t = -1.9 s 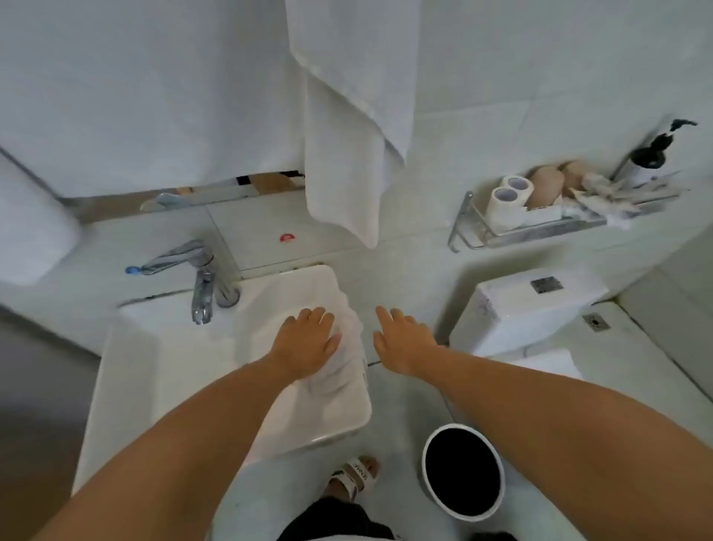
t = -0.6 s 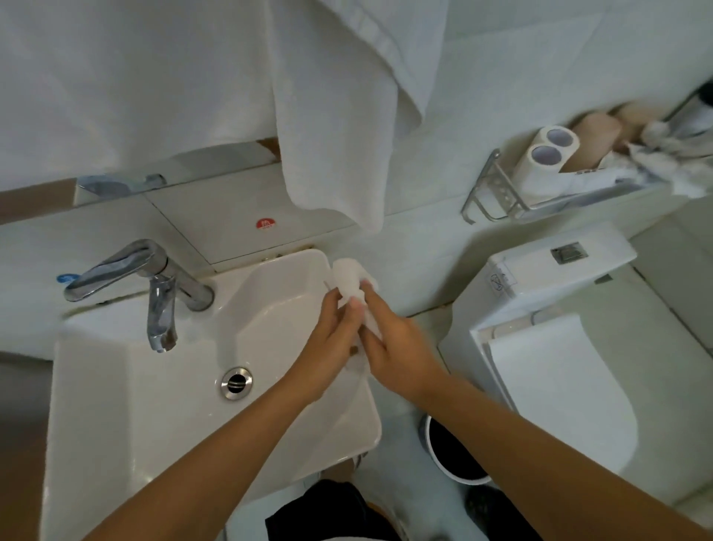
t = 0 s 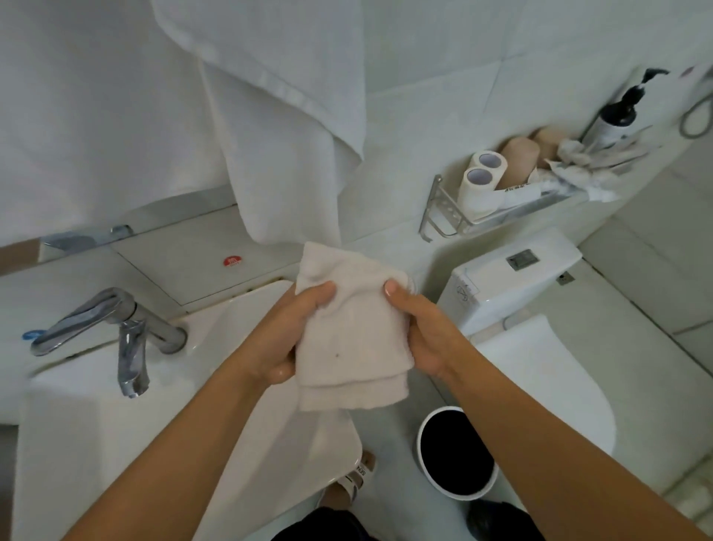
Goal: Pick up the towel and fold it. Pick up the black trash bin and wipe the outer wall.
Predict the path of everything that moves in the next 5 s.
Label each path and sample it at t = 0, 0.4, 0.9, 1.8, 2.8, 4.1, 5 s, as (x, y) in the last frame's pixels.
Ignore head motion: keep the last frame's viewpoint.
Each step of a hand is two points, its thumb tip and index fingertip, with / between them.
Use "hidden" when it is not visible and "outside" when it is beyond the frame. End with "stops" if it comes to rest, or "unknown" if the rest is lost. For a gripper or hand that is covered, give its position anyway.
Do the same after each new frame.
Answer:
small white towel: (352, 329) (367, 332) (416, 339) (704, 490) (614, 512) outside (643, 536)
black rectangular trash bin: (499, 522) (499, 522) (499, 522) (499, 522) (499, 522) outside (555, 453)
left hand: (337, 284)/(348, 275) (347, 289)/(328, 287) (397, 338)/(398, 284) (684, 500)/outside (571, 497)/(578, 498) outside (556, 415)/(542, 423)
right hand: (380, 287)/(363, 290) (388, 294)/(400, 287) (396, 293)/(401, 276) (699, 458)/(706, 446) (619, 495)/(637, 495) outside (646, 520)/(675, 519)

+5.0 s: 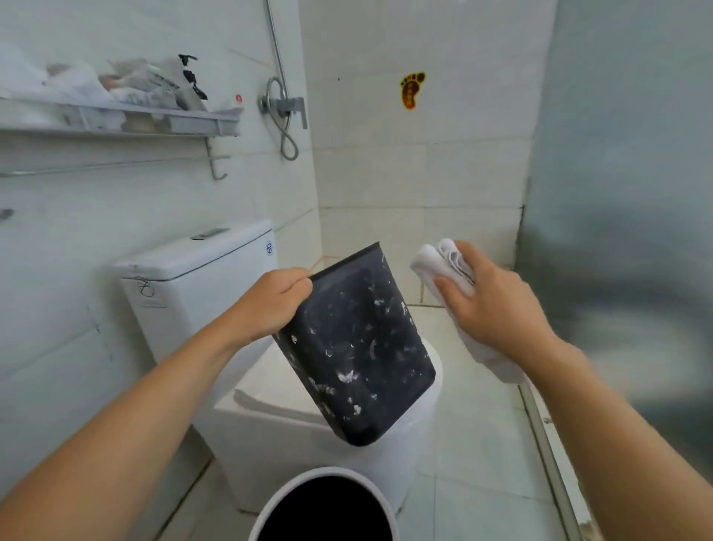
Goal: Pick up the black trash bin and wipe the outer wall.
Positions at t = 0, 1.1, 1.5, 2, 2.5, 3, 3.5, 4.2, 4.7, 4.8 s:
small white towel: (459, 299) (368, 279) (352, 288) (360, 279) (330, 305) (335, 292) (336, 301) (339, 314) (345, 324) (361, 337)
black rectangular trash bin: (356, 344) (348, 336) (343, 334) (345, 332) (340, 331) stops
left hand: (304, 283)/(293, 297) (315, 277)/(304, 293) (313, 273)/(306, 295) (319, 251)/(316, 290) (315, 243)/(319, 290) (318, 240)/(326, 292) (318, 239)/(324, 285) (335, 246)/(329, 288) (328, 242)/(326, 273) (328, 245)/(330, 288)
right hand: (441, 278)/(450, 254) (358, 276)/(366, 260) (348, 295)/(349, 273) (351, 279)/(353, 261) (331, 315)/(328, 292) (330, 298)/(328, 274) (331, 310)/(327, 284) (340, 326)/(335, 303) (345, 335)/(339, 314) (356, 344)/(349, 322)

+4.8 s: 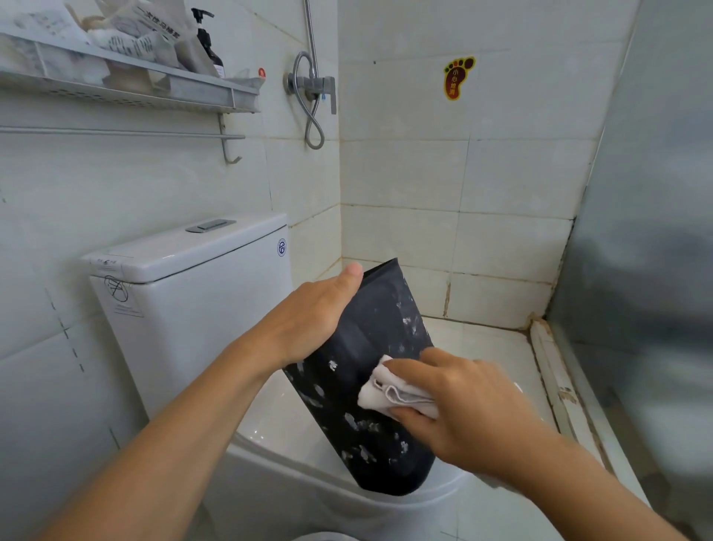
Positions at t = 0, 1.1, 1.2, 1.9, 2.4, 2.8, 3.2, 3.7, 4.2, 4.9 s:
small white towel: (396, 394) (405, 346) (403, 343) (414, 304) (395, 323) (412, 335) (433, 349) (466, 353) (430, 332) (414, 336)
black rectangular trash bin: (362, 379) (373, 386) (373, 382) (387, 387) (388, 385) (389, 387) (384, 385) (382, 377) (379, 374) (375, 371)
left hand: (359, 257)/(354, 313) (375, 277)/(347, 316) (372, 279)/(349, 320) (386, 341)/(376, 314) (373, 340)/(375, 313) (377, 339)/(384, 310) (379, 343)/(382, 307) (366, 338)/(364, 293) (376, 332)/(408, 268) (368, 330)/(403, 268)
right hand: (389, 408)/(378, 367) (391, 352)/(392, 315) (391, 348)/(389, 312) (401, 311)/(410, 275) (392, 334)/(393, 298) (407, 350)/(408, 311) (420, 355)/(421, 314) (442, 332)/(449, 308) (420, 341)/(421, 294) (418, 355)/(408, 307)

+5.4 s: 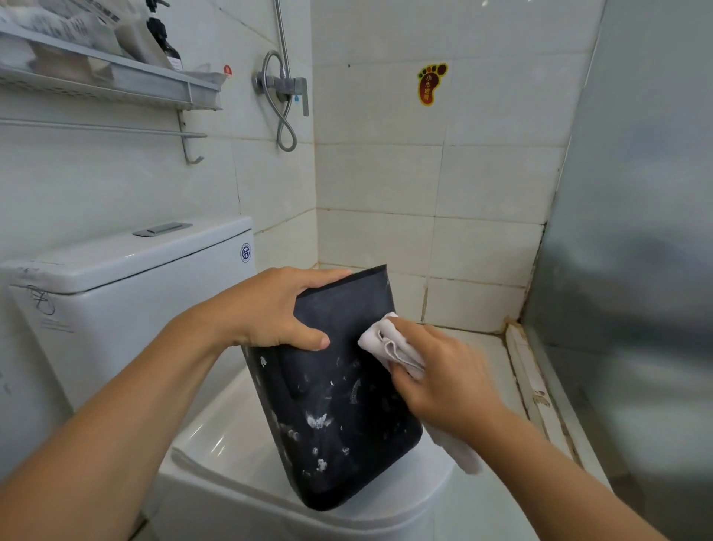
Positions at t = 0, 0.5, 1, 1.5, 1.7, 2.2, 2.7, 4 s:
small white towel: (401, 357) (411, 346) (368, 321) (379, 346) (374, 342) (382, 328) (355, 375) (337, 367)
black rectangular trash bin: (334, 386) (332, 385) (324, 388) (307, 384) (306, 381) (316, 382) (298, 380) (300, 380)
left hand: (330, 341)/(364, 273) (324, 341)/(359, 276) (325, 341)/(359, 273) (309, 338)/(334, 274) (305, 335)/(329, 274) (315, 339)/(341, 277) (308, 336)/(329, 272) (312, 320)/(327, 269)
right hand: (392, 366)/(383, 323) (402, 349)/(396, 321) (354, 332)/(363, 279) (365, 345)/(368, 303) (365, 346)/(354, 301) (377, 337)/(367, 297) (340, 354)/(360, 335) (323, 362)/(343, 342)

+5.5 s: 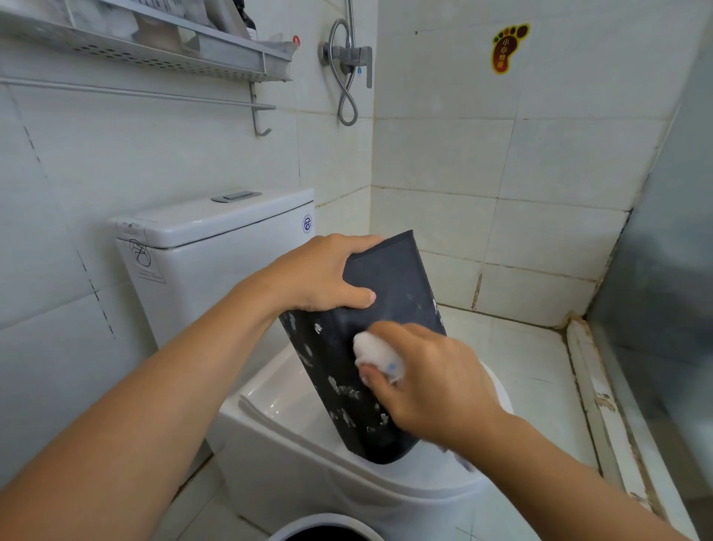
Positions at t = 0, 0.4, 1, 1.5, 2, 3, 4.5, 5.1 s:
small white towel: (381, 359) (386, 352) (378, 358) (376, 338) (373, 355) (376, 361) (437, 337) (391, 351)
right hand: (361, 364)/(371, 338) (364, 357)/(384, 318) (356, 364)/(364, 333) (355, 350)/(363, 312) (351, 365)/(356, 336) (354, 370)/(359, 337) (416, 309)/(434, 297) (390, 374)/(398, 317)

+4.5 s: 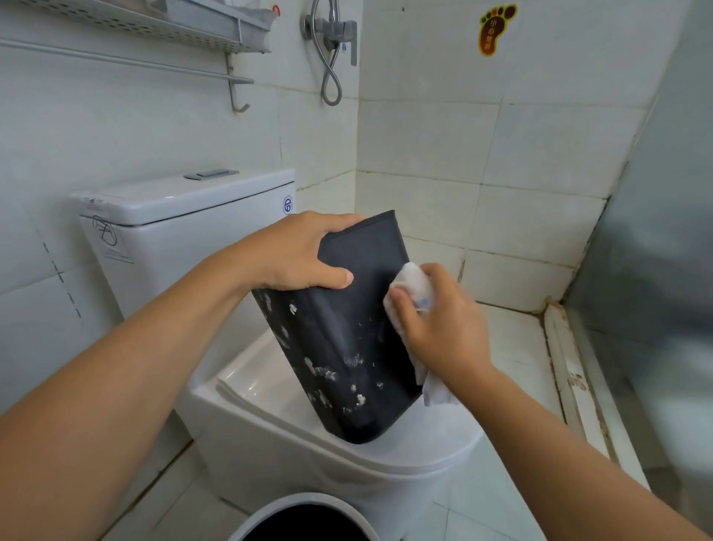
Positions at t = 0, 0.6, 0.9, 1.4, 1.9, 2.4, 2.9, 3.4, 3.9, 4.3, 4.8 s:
small white towel: (416, 318) (370, 331) (425, 339) (388, 325) (407, 315) (411, 328) (431, 327) (411, 313) (407, 324) (474, 331) (480, 335)
left hand: (348, 278)/(371, 223) (346, 273)/(373, 227) (346, 273)/(377, 227) (350, 272)/(381, 227) (356, 274)/(391, 226) (350, 278)/(378, 227) (342, 277)/(375, 229) (350, 275)/(386, 228) stops
right hand: (395, 289)/(414, 278) (368, 354)/(377, 297) (413, 318)/(437, 301) (373, 315)/(401, 283) (394, 294)/(418, 272) (398, 296)/(413, 272) (401, 299)/(406, 280) (386, 310)/(407, 282) (386, 311)/(412, 285) (496, 266)/(462, 289) (484, 267)/(471, 289)

